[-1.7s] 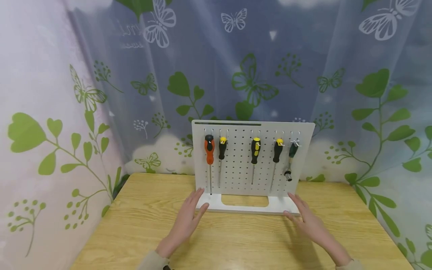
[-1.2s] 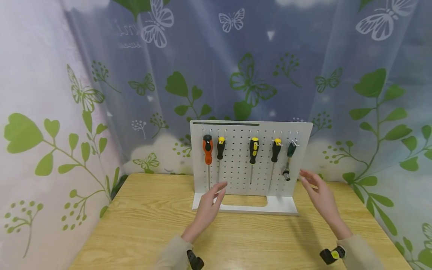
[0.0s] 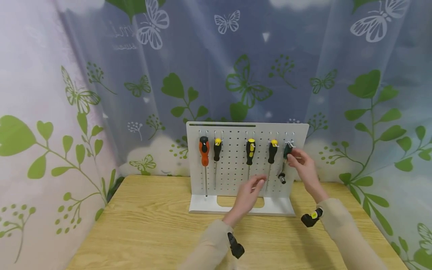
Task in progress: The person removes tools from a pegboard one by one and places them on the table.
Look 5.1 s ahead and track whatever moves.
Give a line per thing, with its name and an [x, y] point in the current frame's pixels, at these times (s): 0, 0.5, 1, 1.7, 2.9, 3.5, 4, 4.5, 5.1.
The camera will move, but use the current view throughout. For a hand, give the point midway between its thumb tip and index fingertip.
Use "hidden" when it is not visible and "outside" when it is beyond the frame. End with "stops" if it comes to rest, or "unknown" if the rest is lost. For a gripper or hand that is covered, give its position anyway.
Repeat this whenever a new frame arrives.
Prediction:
green-handled ratchet wrench: [285, 160] [286, 162] [288, 164] [293, 168] [289, 196] [285, 218] [284, 231] [287, 234] [289, 239]
left hand: [262, 176] [271, 175] [276, 176] [283, 179] [284, 207] [282, 230] [281, 241] [284, 245] [287, 247]
right hand: [286, 152] [286, 152] [287, 153] [291, 155] [287, 179] [282, 198] [280, 210] [282, 213] [282, 217]

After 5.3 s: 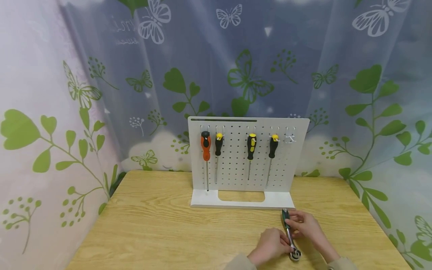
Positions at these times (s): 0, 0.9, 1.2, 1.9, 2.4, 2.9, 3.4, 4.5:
long black screwdriver with yellow cap: [271, 160] [271, 160] [271, 160] [271, 160] [271, 160] [271, 160] [274, 164] [278, 167]
left hand: [288, 242] [286, 239] [282, 229] [269, 204] [261, 177] [264, 174] [266, 176] [272, 178]
right hand: [284, 213] [284, 215] [284, 215] [287, 191] [283, 161] [276, 148] stops

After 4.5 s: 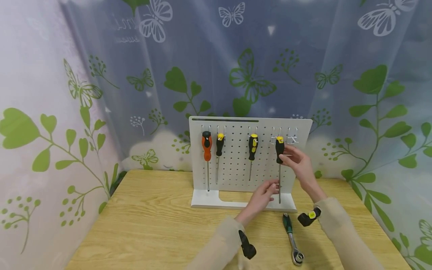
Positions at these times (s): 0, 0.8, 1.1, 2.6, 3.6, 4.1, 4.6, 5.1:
long black screwdriver with yellow cap: [279, 168] [284, 170] [284, 172] [279, 195] [272, 228] [273, 237] [272, 240] [271, 241]
left hand: [274, 180] [280, 184] [280, 184] [277, 210] [271, 242] [272, 253] stops
right hand: [279, 150] [281, 151] [281, 151] [278, 170] [268, 196] [267, 208] [265, 212] [265, 213]

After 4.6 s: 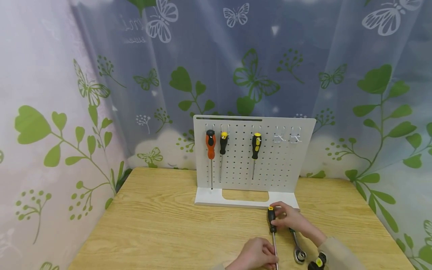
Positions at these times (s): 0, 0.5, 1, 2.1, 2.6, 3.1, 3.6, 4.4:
left hand: [274, 252] [274, 251] [274, 250] [266, 235] [259, 222] [253, 201] [247, 183] [248, 168]
right hand: [268, 211] [268, 211] [268, 212] [270, 204] [272, 192] [269, 179] [265, 164] [260, 148]

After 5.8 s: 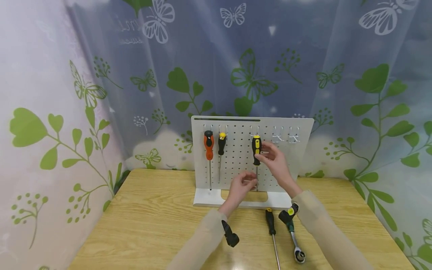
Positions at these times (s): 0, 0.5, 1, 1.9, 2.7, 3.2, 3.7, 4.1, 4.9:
screwdriver with black and yellow patterned handle: [257, 162] [257, 164] [258, 166] [257, 175] [255, 194] [253, 210] [254, 224] [255, 231] [252, 238]
left hand: [255, 176] [256, 178] [256, 181] [255, 189] [254, 203] [252, 216] [254, 229] [254, 237] [252, 245]
right hand: [255, 148] [256, 149] [257, 151] [256, 158] [253, 174] [252, 187] [252, 198] [252, 204] [249, 212]

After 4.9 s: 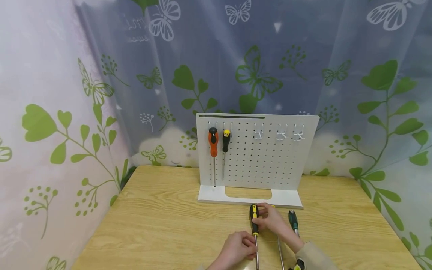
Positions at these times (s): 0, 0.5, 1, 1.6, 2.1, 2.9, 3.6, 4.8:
left hand: [255, 241] [254, 238] [253, 236] [252, 235] [253, 231] [242, 210] [226, 179] [227, 167]
right hand: [252, 209] [252, 209] [253, 209] [254, 209] [255, 209] [254, 186] [240, 160] [231, 146]

